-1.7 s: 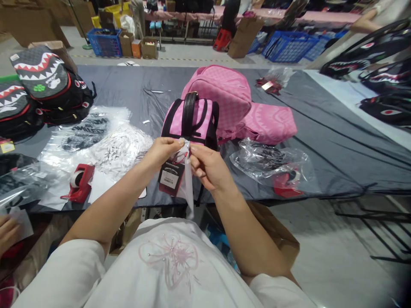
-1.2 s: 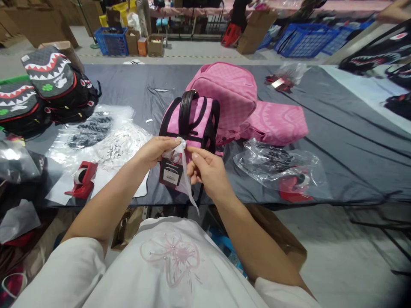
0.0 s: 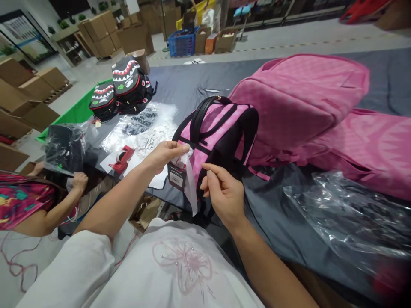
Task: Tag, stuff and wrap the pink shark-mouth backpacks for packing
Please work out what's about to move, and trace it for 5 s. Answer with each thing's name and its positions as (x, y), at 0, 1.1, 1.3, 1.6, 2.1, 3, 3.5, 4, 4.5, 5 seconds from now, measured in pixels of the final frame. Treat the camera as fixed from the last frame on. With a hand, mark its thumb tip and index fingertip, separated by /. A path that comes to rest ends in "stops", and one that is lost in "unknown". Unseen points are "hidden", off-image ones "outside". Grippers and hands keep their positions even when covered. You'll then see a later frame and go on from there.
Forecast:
dark hang tag: (177, 175) hidden hidden hidden hidden hidden hidden hidden (133, 169) (161, 188)
small white tissue wrapper: (189, 176) hidden hidden hidden hidden hidden hidden hidden (137, 160) (170, 191)
red tape dispenser: (123, 159) (121, 159) (124, 159) (125, 158) (128, 156) (126, 156) (126, 156) (129, 157) (116, 153) (119, 159)
piece of clear tape: hidden hidden hidden hidden hidden hidden hidden hidden (95, 184) (193, 195)
left hand: (194, 147)/(184, 154) (115, 170)/(115, 166) (114, 170)/(116, 165) (119, 174)/(122, 165) (130, 174)/(129, 165) (128, 177)/(129, 175) (121, 174)/(123, 173) (127, 163)/(128, 162) (113, 162)/(117, 162) (164, 156)/(170, 155)
right hand: (208, 172)/(200, 166) (127, 176)/(130, 177) (122, 171)/(124, 171) (120, 167)/(121, 167) (128, 164)/(128, 163) (123, 169)/(126, 171) (128, 171)/(128, 172) unknown

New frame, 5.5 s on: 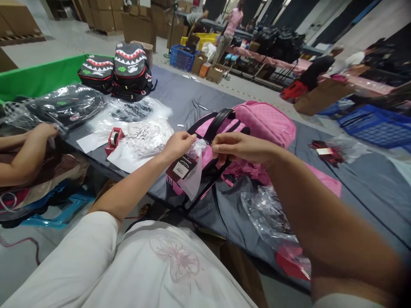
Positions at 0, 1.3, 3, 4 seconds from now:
dark hang tag: (182, 168) (182, 166) (181, 156) (171, 151)
small white tissue wrapper: (194, 169) (191, 171) (188, 163) (177, 160)
left hand: (196, 135)/(193, 144) (206, 142)/(197, 148) (204, 138)/(200, 139) (205, 144)/(195, 145)
right hand: (206, 151)/(215, 152) (207, 147)/(212, 150) (201, 152)/(198, 151) (191, 152)/(188, 143)

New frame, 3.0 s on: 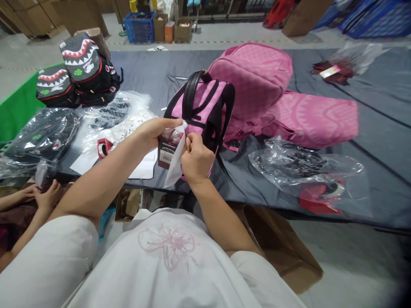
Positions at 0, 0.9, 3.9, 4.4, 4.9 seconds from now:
dark hang tag: (168, 152) (154, 151) hidden (188, 170) (188, 170)
small white tissue wrapper: (177, 157) (162, 161) hidden (148, 149) hidden
translucent white tissue sheet: hidden hidden (69, 162) (82, 137) (179, 144)
left hand: (184, 122)/(180, 125) (187, 128)/(177, 134) (66, 155)/(73, 155) (66, 134)/(78, 136) (175, 83)/(175, 92)
right hand: (187, 139)/(185, 137) (175, 144)/(170, 135) (142, 183)/(146, 186) (112, 172)/(121, 133) (200, 151)/(210, 150)

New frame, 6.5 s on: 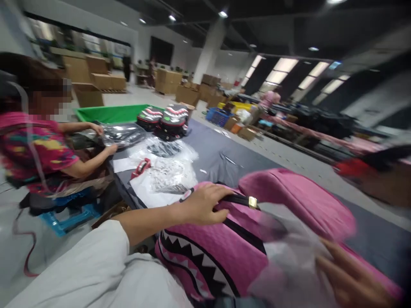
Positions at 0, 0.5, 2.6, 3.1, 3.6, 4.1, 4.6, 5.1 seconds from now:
pink shark-mouth backpack with black straps: (212, 248) (217, 243) (206, 236) stops
translucent white tissue sheet: (292, 257) (305, 225) (221, 187) (219, 189) (225, 199) (235, 210) (247, 219) (240, 217)
left hand: (229, 211)/(241, 195) (232, 198)/(241, 196) (210, 187)/(215, 186) (208, 188)/(212, 186) (201, 188)/(207, 188) (232, 208)/(237, 202) (226, 207)/(237, 207) (216, 201)/(234, 200)
right hand: (317, 248)/(315, 235) (356, 230)/(335, 199) unknown

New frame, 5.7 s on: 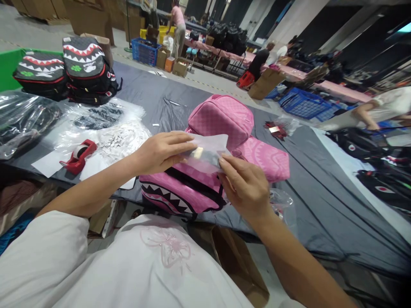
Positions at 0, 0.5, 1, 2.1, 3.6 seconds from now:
translucent white tissue sheet: (205, 152) (206, 162) stops
left hand: (185, 160)/(198, 149) (190, 160)/(202, 148) (189, 156)/(199, 148) (181, 154)/(198, 147) (190, 151)/(199, 148)
right hand: (222, 174)/(219, 160) (218, 186)/(217, 173) (218, 173)/(224, 147) (219, 171)/(212, 158) (218, 168)/(215, 156)

